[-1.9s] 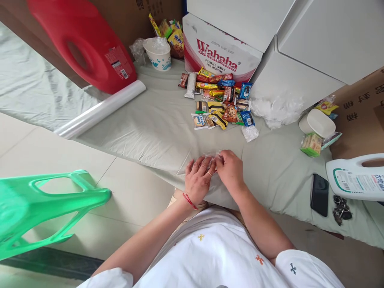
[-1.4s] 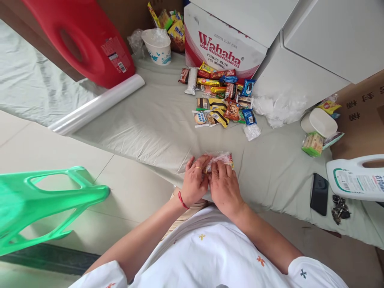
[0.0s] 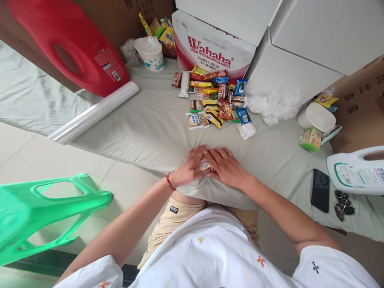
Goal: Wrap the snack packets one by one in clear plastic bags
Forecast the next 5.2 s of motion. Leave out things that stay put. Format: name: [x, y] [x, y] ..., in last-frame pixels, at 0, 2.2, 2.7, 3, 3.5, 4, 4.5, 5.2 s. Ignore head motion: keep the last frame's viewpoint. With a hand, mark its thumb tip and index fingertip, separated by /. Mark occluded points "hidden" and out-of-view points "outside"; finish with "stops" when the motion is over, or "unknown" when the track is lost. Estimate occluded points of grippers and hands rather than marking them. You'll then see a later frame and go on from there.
pink and yellow snacks in clear wrap: [206, 165] [315, 119] stops
clear plastic bag: [247, 130] [247, 130] [240, 133] [221, 160] [226, 153] [221, 159] stops
left hand: [203, 172]/[210, 150] [185, 155]/[187, 154] [194, 159]/[195, 158] [226, 163]/[219, 162] [216, 162]/[210, 164] [225, 174]/[221, 167] [220, 161]/[221, 166] [209, 147]/[208, 155]
right hand: [208, 173]/[203, 155] [303, 134]/[299, 138] [239, 133]/[241, 133] [221, 160]/[223, 160] [242, 157]/[244, 159] [235, 161]/[236, 170] [227, 163]/[228, 165] [228, 151]/[226, 152]

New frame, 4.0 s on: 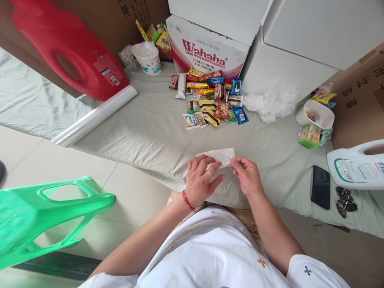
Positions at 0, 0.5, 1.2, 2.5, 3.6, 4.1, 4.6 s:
clear plastic bag: [217, 158] [221, 160] [219, 160] [223, 144] [227, 142] stops
white paper cup with blue pattern: [148, 58] [148, 58] [148, 58] [246, 65] [254, 104] [336, 109] hidden
left hand: [221, 173]/[217, 166] [216, 159]/[217, 165] [205, 146]/[205, 154] [229, 65]/[224, 70] [234, 104]/[240, 112] [224, 136]/[223, 141] [155, 106]/[154, 106]
right hand: [230, 159]/[232, 168] [222, 161]/[224, 163] [223, 149]/[223, 151] [231, 140]/[227, 141] [272, 133]/[269, 118] [334, 116]/[337, 118] [261, 149]/[259, 147]

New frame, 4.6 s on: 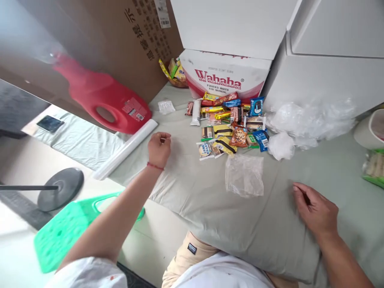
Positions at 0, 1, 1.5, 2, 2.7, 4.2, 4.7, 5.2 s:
clear plastic bag: [244, 175] [244, 175] [244, 175] [294, 170] [266, 179] hidden [266, 197] [266, 197]
crumpled clear plastic bag: [166, 106] [269, 97] [266, 109] [266, 109] [266, 109] hidden hidden hidden
translucent pink bowl: [178, 79] [178, 79] [178, 78] [176, 86] [214, 96] outside [332, 189] outside
long yellow snack stick: [164, 70] [164, 70] [164, 67] [153, 85] hidden [209, 89] stops
left hand: [170, 138]/[169, 137] [274, 119]/[279, 100] [178, 83]/[175, 78] [179, 97]/[177, 96] [191, 121]/[183, 116] [269, 151]/[274, 165] [267, 165]/[267, 178] [260, 197]/[265, 201]

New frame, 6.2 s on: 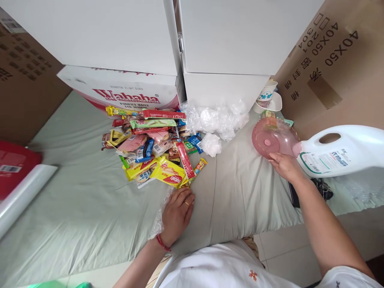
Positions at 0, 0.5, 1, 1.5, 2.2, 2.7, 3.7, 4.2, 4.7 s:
clear plastic bag: [162, 214] [162, 214] [162, 214] [150, 217] [155, 218] [174, 210] [169, 208] [180, 199] [174, 216]
translucent pink bowl: [276, 139] [276, 132] [270, 137] [270, 137] [270, 137] [284, 127] [279, 97] stops
left hand: [191, 201]/[197, 196] [198, 200]/[204, 199] [164, 174]/[181, 175] [165, 196]/[151, 185] [159, 199]/[159, 202] [165, 205]/[167, 201] [163, 203]/[165, 203] [175, 192]/[176, 189] [186, 205]/[185, 208]
right hand: [270, 160]/[266, 158] [273, 152]/[268, 150] [264, 157]/[261, 146] [184, 202]/[183, 203] [228, 175]/[229, 170] [276, 147]/[278, 144] unknown

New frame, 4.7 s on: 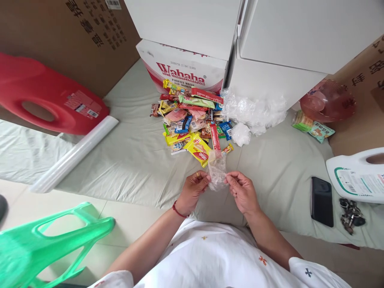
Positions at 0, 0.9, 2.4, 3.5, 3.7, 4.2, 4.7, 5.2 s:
clear plastic bag: [217, 173] [215, 184] [223, 204] [233, 213] [233, 211] [222, 215] [235, 207] [238, 206]
left hand: [212, 176]/[208, 181] [195, 180]/[194, 188] [171, 211]/[168, 215] [220, 187]/[217, 176] [209, 183]/[206, 175] [192, 185]/[193, 178] [203, 196]/[208, 181] [205, 203]/[208, 184]
right hand: [227, 176]/[226, 178] [251, 182]/[254, 175] [257, 186]/[255, 185] [257, 180]/[259, 180] [261, 180]/[264, 180] [236, 161]/[241, 161] [259, 206]/[253, 190] [245, 163]/[243, 160]

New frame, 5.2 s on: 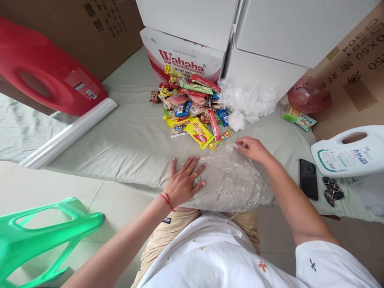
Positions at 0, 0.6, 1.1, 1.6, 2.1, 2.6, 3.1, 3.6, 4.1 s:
clear plastic bag: [235, 176] [223, 174] stops
yellow-orange snack stick: [224, 137] [240, 125] [220, 117] [214, 181] [210, 168] [209, 165] stops
slim red and pale green snack stick: [215, 126] [221, 115] [220, 122] [216, 146] [211, 174] [218, 176] stops
light green snack packet: [196, 87] [196, 87] [196, 87] [196, 87] [196, 87] [196, 87] [197, 90] [215, 171] [218, 174]
right hand: [241, 144]/[239, 143] [240, 132]/[243, 130] [226, 126]/[228, 122] [224, 180]/[222, 179] [223, 176]/[212, 167] [212, 155]/[210, 148] [201, 100]/[203, 95] [222, 175]/[215, 167] [217, 128]/[215, 124]

